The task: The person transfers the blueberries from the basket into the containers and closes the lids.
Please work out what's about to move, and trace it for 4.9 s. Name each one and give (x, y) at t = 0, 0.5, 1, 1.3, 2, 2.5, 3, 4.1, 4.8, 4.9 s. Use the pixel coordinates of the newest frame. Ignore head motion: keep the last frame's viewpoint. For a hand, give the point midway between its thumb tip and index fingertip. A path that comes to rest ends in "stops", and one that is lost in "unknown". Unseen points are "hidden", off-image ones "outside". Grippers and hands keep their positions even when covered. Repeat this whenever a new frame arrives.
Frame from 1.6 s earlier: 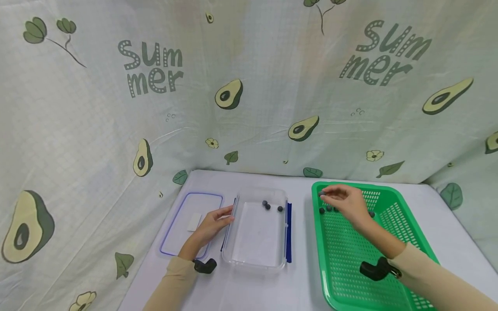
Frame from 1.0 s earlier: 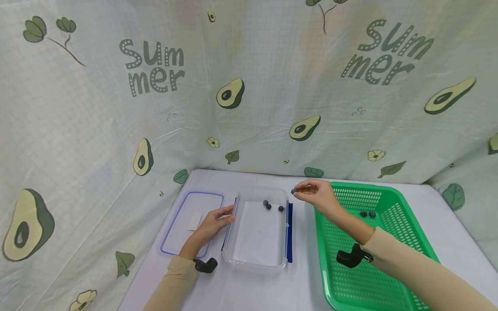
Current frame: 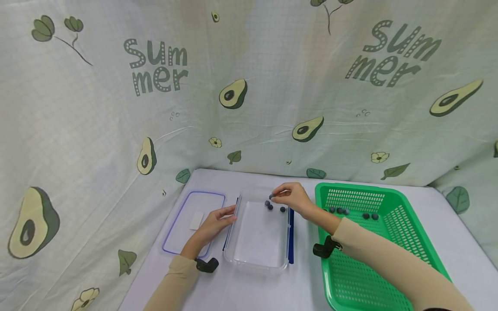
blueberry: (271, 197) (263, 215) stops
right hand: (274, 199) (273, 203) (284, 194) (297, 189) (327, 191) (333, 202) (332, 210) (331, 214) stops

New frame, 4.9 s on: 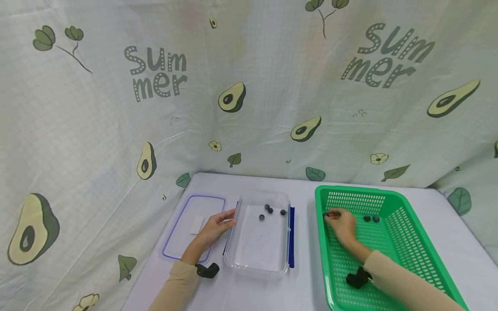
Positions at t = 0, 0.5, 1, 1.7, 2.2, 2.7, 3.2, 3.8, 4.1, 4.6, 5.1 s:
blueberry: (326, 214) (330, 212) (334, 206) (327, 197) (309, 195) (291, 193) (277, 198) (267, 220) stops
right hand: (331, 217) (336, 214) (341, 208) (332, 199) (313, 197) (295, 195) (280, 201) (277, 206) (278, 205) (288, 197) (312, 194)

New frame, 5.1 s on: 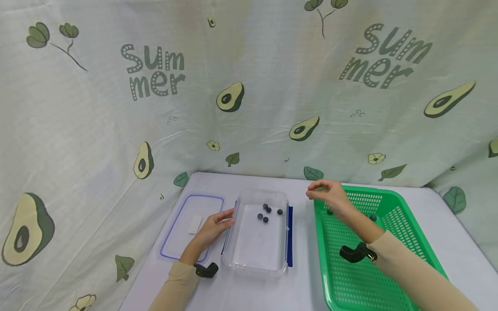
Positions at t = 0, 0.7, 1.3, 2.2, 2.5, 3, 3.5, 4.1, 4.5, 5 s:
pale blueberry: (344, 214) (344, 214) (344, 214) (344, 214) (344, 214) (344, 213) (346, 212) (344, 204) (338, 200) (321, 201)
right hand: (311, 193) (339, 198) (351, 209) (352, 215) (351, 215) (350, 215) (352, 213) (350, 204) (342, 198) (324, 200)

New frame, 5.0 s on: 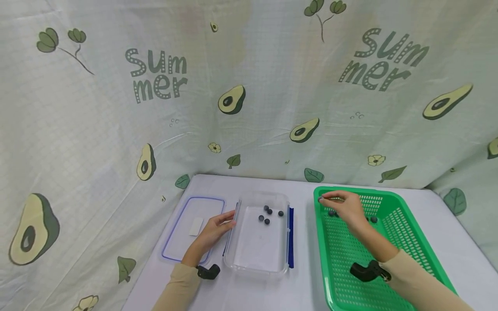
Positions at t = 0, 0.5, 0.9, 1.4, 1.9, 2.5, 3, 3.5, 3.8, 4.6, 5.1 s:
pale blueberry: (320, 200) (299, 199) (284, 200) (273, 203) (268, 208) (244, 247) stops
right hand: (325, 200) (304, 201) (289, 203) (279, 206) (276, 212) (277, 212) (285, 201) (307, 192) (317, 190) (344, 204) (346, 213)

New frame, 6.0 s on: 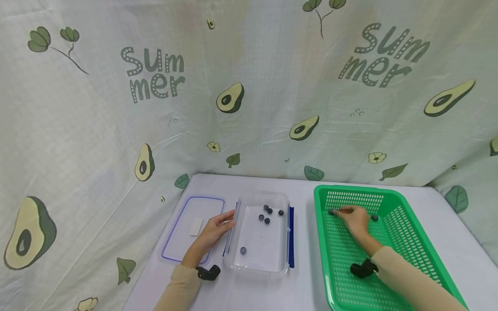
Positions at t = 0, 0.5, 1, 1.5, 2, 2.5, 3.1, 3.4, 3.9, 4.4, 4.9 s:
blueberry: (336, 213) (336, 212) (340, 209) (340, 200) (330, 190) (311, 189) (286, 190) (273, 195) (268, 204) (268, 208) (243, 241)
right hand: (342, 213) (342, 213) (346, 211) (346, 201) (338, 191) (317, 189) (293, 190) (282, 196) (277, 205) (276, 210) (282, 204)

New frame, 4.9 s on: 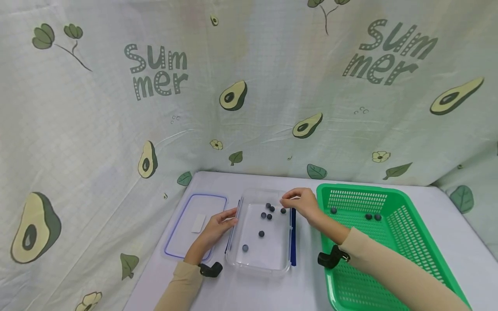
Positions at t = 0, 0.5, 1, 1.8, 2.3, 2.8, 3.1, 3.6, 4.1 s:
blueberry: (334, 210) (334, 210) (334, 210) (334, 210) (332, 212) (335, 210) (339, 209) (341, 198) (329, 187)
right hand: (284, 202) (309, 190) (332, 195) (341, 210) (338, 212) (340, 212) (344, 211) (347, 199) (334, 188)

